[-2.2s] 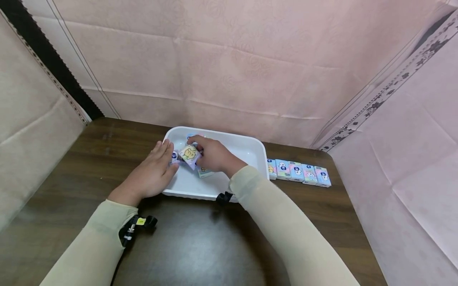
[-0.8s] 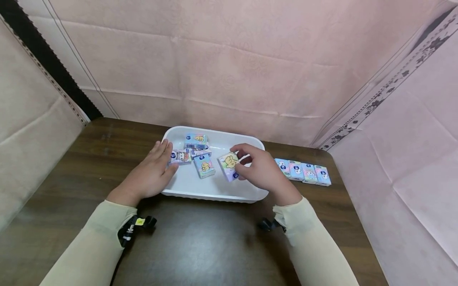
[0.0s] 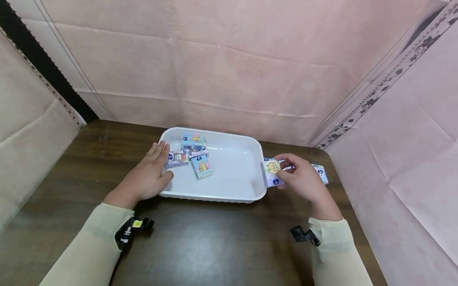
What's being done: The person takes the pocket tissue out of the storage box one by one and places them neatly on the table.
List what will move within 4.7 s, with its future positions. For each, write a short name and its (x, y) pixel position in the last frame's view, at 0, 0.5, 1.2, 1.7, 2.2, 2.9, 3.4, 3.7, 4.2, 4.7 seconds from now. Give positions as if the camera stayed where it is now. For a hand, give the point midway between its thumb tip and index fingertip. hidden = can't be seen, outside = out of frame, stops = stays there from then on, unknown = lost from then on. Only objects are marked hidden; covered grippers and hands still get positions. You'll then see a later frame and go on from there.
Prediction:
purple tissue pack with yellow cartoon: (273, 172) (280, 180) (272, 187) stops
right hand: (274, 166) (282, 173) (272, 180) (272, 181) (271, 181) (271, 182) (271, 182) (270, 180) (273, 181) (267, 179)

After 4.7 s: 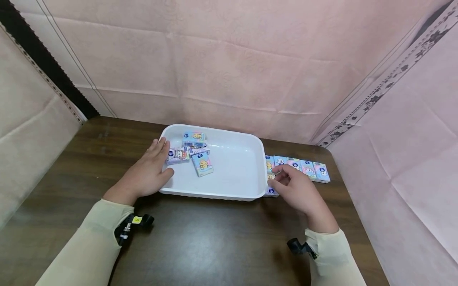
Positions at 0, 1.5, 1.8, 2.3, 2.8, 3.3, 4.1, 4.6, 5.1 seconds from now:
blue tissue pack with yellow cartoon: (203, 164) (203, 164) (203, 164) (202, 163) (201, 164) (202, 165) (202, 164) (205, 158) (214, 156)
right hand: (268, 177) (216, 164) (211, 161) (205, 161) (202, 161) (202, 162) (202, 160) (204, 153) (214, 152)

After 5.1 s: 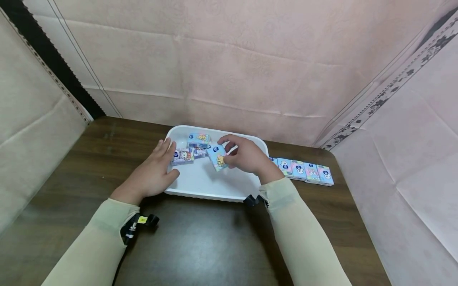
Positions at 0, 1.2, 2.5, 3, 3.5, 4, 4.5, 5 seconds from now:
blue tissue pack with yellow cartoon: (218, 157) (261, 168) (292, 181) (293, 185) (289, 187) stops
right hand: (218, 154) (263, 163) (295, 176) (295, 177) (291, 182) stops

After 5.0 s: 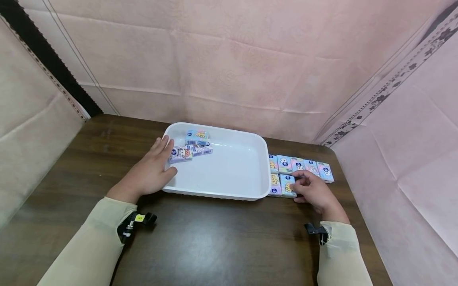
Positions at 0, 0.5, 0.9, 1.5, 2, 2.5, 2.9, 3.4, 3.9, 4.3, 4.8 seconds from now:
right hand: (289, 179) (289, 178) (294, 171) (265, 157) (230, 148) (207, 136) (199, 132) (197, 137) (195, 137) (194, 142) (192, 143)

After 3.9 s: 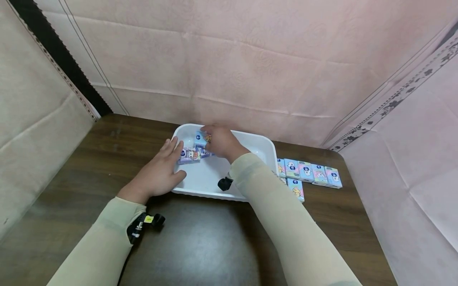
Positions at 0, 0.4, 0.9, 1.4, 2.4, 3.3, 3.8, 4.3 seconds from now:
blue tissue pack with yellow cartoon: (204, 138) (203, 142) (204, 143) (216, 144) (282, 169) (309, 190) stops
right hand: (203, 139) (201, 143) (199, 144) (210, 146) (274, 167) (305, 185) stops

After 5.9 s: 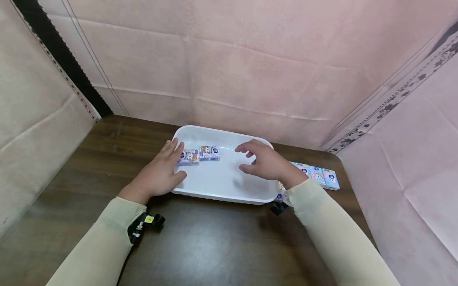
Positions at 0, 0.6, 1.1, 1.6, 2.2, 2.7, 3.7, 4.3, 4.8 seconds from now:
purple tissue pack with white cartoon: (210, 153) (210, 153) (208, 152) (207, 152) (207, 153) (211, 153) (242, 160) (272, 175) (296, 184)
right hand: (236, 160) (216, 150) (205, 146) (203, 150) (201, 154) (208, 153) (239, 156) (269, 170) (294, 177)

